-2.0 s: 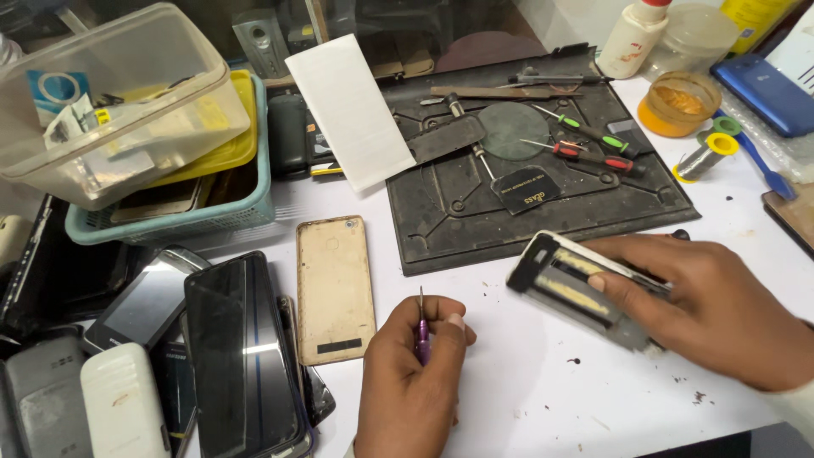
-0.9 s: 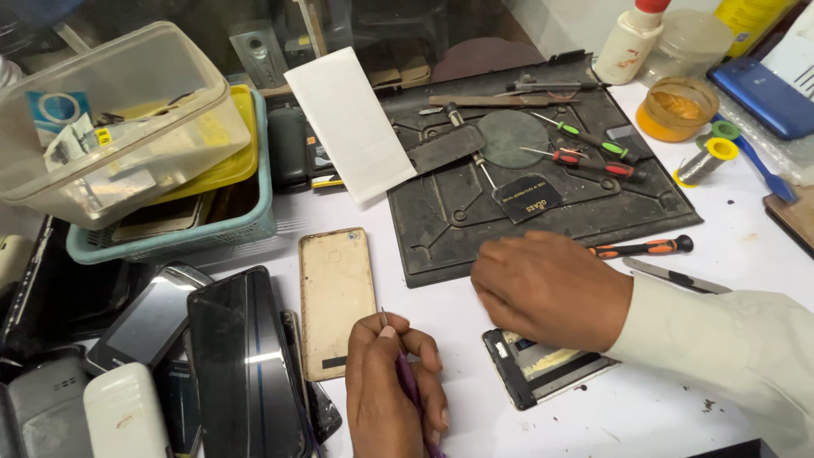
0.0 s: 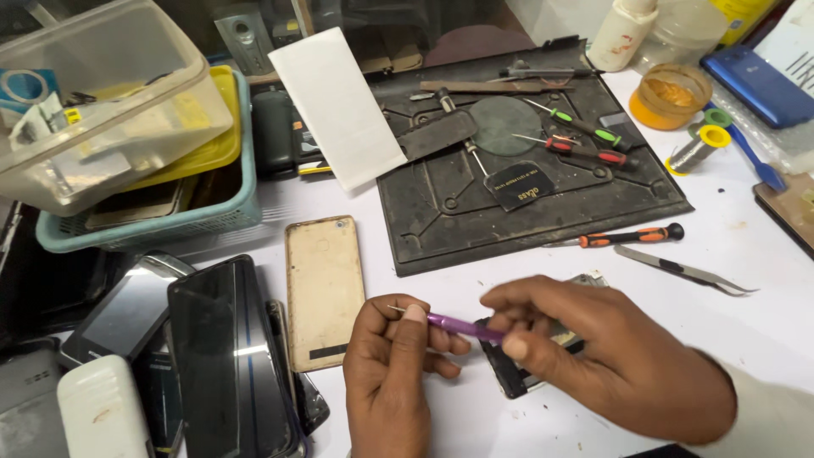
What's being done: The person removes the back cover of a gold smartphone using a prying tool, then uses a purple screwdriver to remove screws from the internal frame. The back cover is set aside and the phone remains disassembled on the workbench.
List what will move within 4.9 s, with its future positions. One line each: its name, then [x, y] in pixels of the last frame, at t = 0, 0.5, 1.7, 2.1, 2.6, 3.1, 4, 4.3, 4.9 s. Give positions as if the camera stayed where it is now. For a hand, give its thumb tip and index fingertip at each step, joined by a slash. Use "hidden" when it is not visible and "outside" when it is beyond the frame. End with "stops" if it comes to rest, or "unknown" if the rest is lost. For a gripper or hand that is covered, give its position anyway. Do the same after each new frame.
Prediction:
disassembled white smartphone with exposed frame: [553, 337] [553, 337] [551, 338] [547, 338] [532, 340] stops
purple screwdriver: [460, 326] [613, 302] [543, 346] [531, 353] hidden hidden [506, 340] hidden hidden
left hand: [414, 313]/[427, 313] [505, 395]/[448, 294] [520, 413]/[458, 295] [512, 409]/[457, 297] [495, 408]/[441, 297] stops
right hand: [514, 347]/[490, 306] [630, 317]/[613, 295] [538, 367]/[545, 337] [530, 383]/[531, 352] [553, 368]/[515, 337] [523, 382]/[547, 341] [562, 382]/[513, 363] [530, 383]/[512, 345] [524, 377]/[514, 333]

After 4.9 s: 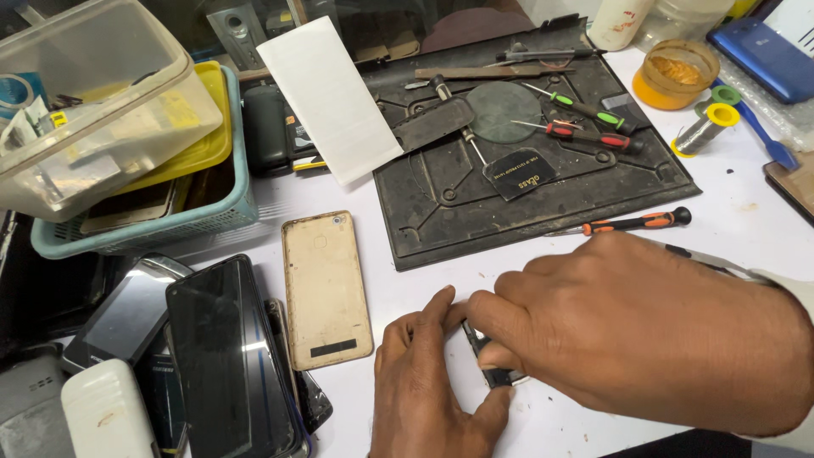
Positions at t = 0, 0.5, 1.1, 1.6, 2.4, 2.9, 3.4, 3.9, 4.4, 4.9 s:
disassembled white smartphone with exposed frame: [538, 331] [537, 331] [538, 330] [545, 327] [555, 299] [566, 297] [574, 294] [582, 325] stops
purple screwdriver: hidden hidden [512, 337] [482, 304] [434, 288] [431, 283] [428, 281] [424, 284] [419, 284] [408, 284]
left hand: [499, 398]/[443, 289] [500, 393]/[440, 293] [501, 397]/[447, 293] [462, 339]/[457, 324] [432, 330]/[429, 307] [427, 329]/[427, 309] [428, 327]/[426, 307] [424, 330]/[422, 308] [421, 329]/[419, 307] [413, 319]/[410, 305]
right hand: [526, 369]/[516, 324] [523, 383]/[508, 337] [538, 353]/[522, 331] [564, 337]/[541, 234] [558, 343]/[535, 253] [602, 323]/[570, 291] [611, 312]/[583, 277] [568, 311]/[548, 281] [483, 340]/[495, 332] [410, 245]/[413, 230]

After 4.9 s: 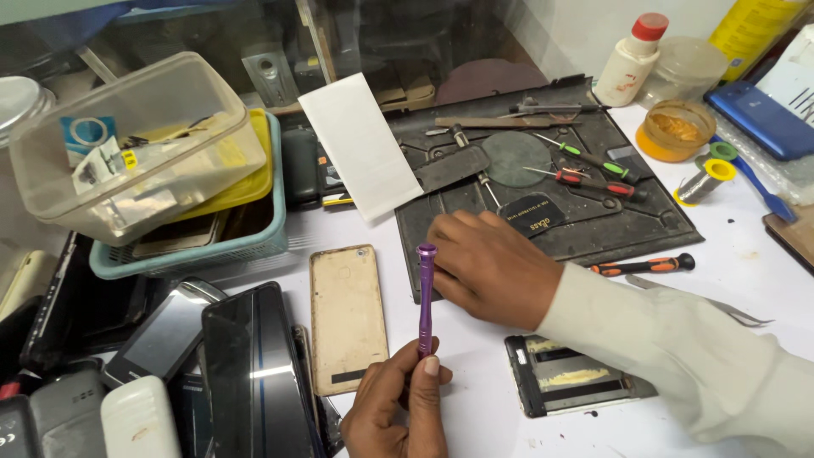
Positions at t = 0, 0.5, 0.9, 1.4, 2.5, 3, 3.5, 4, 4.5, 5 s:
disassembled white smartphone with exposed frame: [590, 366] [590, 366] [561, 376] [552, 374] [548, 378] stops
purple screwdriver: [425, 318] [430, 317] [439, 319] [544, 310] [509, 314] [500, 320] [492, 326] [494, 333] hidden hidden
left hand: [429, 352]/[425, 338] [432, 351]/[428, 339] [438, 359]/[434, 342] [511, 397]/[460, 327] [502, 437]/[436, 316] stops
right hand: [429, 281]/[432, 267] [551, 367]/[521, 294] [562, 427]/[519, 346] [554, 310]/[547, 306] [506, 331]/[512, 300] [484, 337]/[523, 316] [487, 351]/[510, 302] [517, 356]/[502, 325] [530, 361]/[478, 355] [525, 356]/[501, 337]

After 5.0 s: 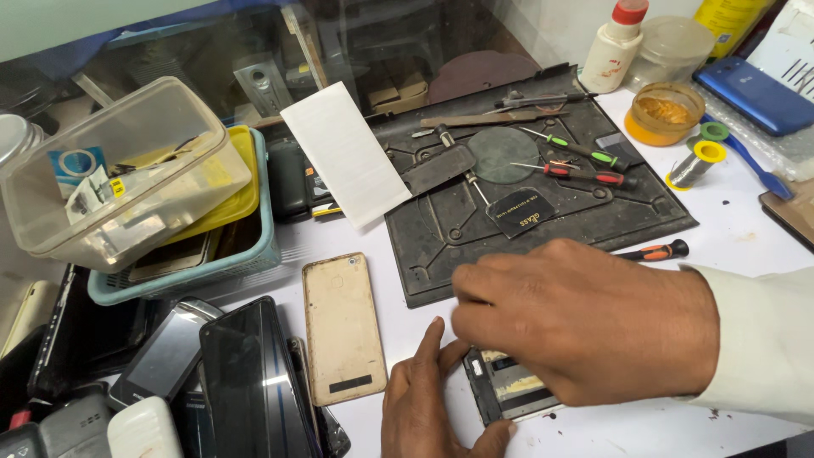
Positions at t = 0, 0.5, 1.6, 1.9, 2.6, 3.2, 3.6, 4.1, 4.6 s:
disassembled white smartphone with exposed frame: [543, 375] [543, 377] [544, 374] [543, 375] [544, 370] [536, 375] [547, 368] [566, 352] [573, 350]
purple screwdriver: hidden hidden hidden hidden [566, 289] [635, 293] [620, 292] [710, 407] [715, 438]
left hand: [502, 433]/[433, 322] [502, 431]/[433, 320] [503, 430]/[433, 322] [503, 432]/[433, 322] [507, 424]/[448, 324] [496, 430]/[455, 321] [504, 422]/[456, 326] [476, 395]/[441, 329] [464, 386]/[438, 336]
right hand: [514, 354]/[489, 337] [533, 355]/[497, 347] [524, 351]/[454, 328] [502, 345]/[474, 317] [571, 303]/[576, 285] [601, 332]/[620, 304] [588, 340]/[608, 319] [626, 360]/[682, 359] [621, 377]/[684, 395]

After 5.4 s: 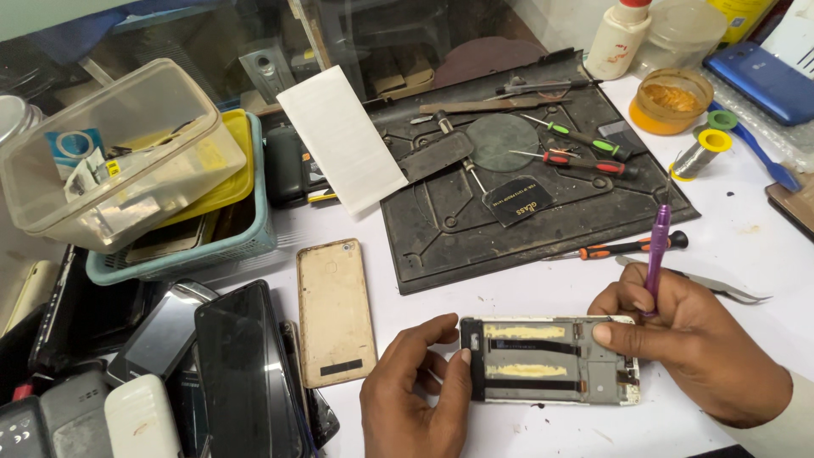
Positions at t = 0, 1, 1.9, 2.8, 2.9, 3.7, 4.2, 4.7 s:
purple screwdriver: [655, 270] [575, 287] [510, 312] hidden hidden hidden hidden hidden
left hand: [461, 361]/[450, 316] [496, 430]/[448, 327] [503, 421]/[426, 298] [513, 426]/[496, 374] [513, 427]/[498, 382] [505, 422]/[490, 379] [492, 400]/[454, 337] [485, 384]/[462, 338]
right hand: [604, 332]/[644, 315] [572, 318]/[608, 289] [533, 321]/[534, 302] [512, 338]/[502, 320] [536, 334]/[523, 319] [521, 338]/[482, 323] [489, 329]/[479, 302] [494, 332]/[501, 297]

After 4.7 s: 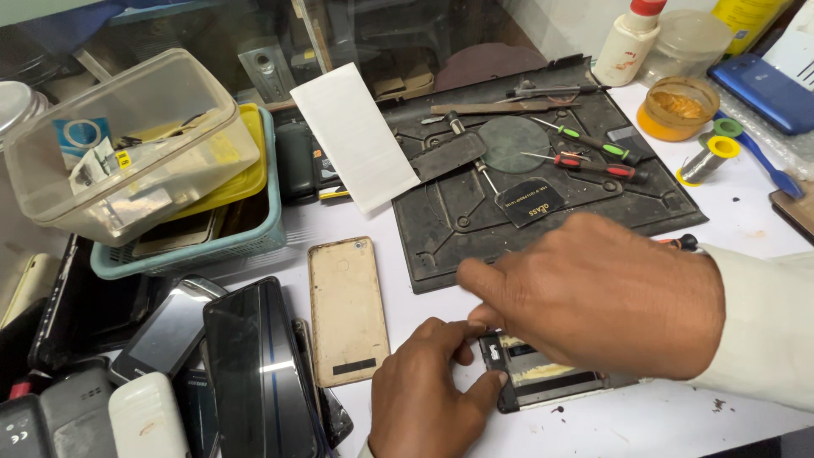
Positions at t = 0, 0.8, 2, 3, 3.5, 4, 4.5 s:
purple screwdriver: hidden hidden [492, 321] [535, 295] [554, 299] stops
left hand: [497, 384]/[472, 338] [497, 386]/[480, 333] [496, 385]/[482, 328] [498, 388]/[464, 323] [508, 435]/[470, 330] [502, 428]/[468, 328] [504, 429]/[473, 333]
right hand: [510, 331]/[517, 297] [524, 330]/[476, 309] [523, 335]/[496, 320] [567, 299]/[560, 285] [596, 398]/[573, 328] [526, 368]/[516, 343] [515, 362]/[508, 356]

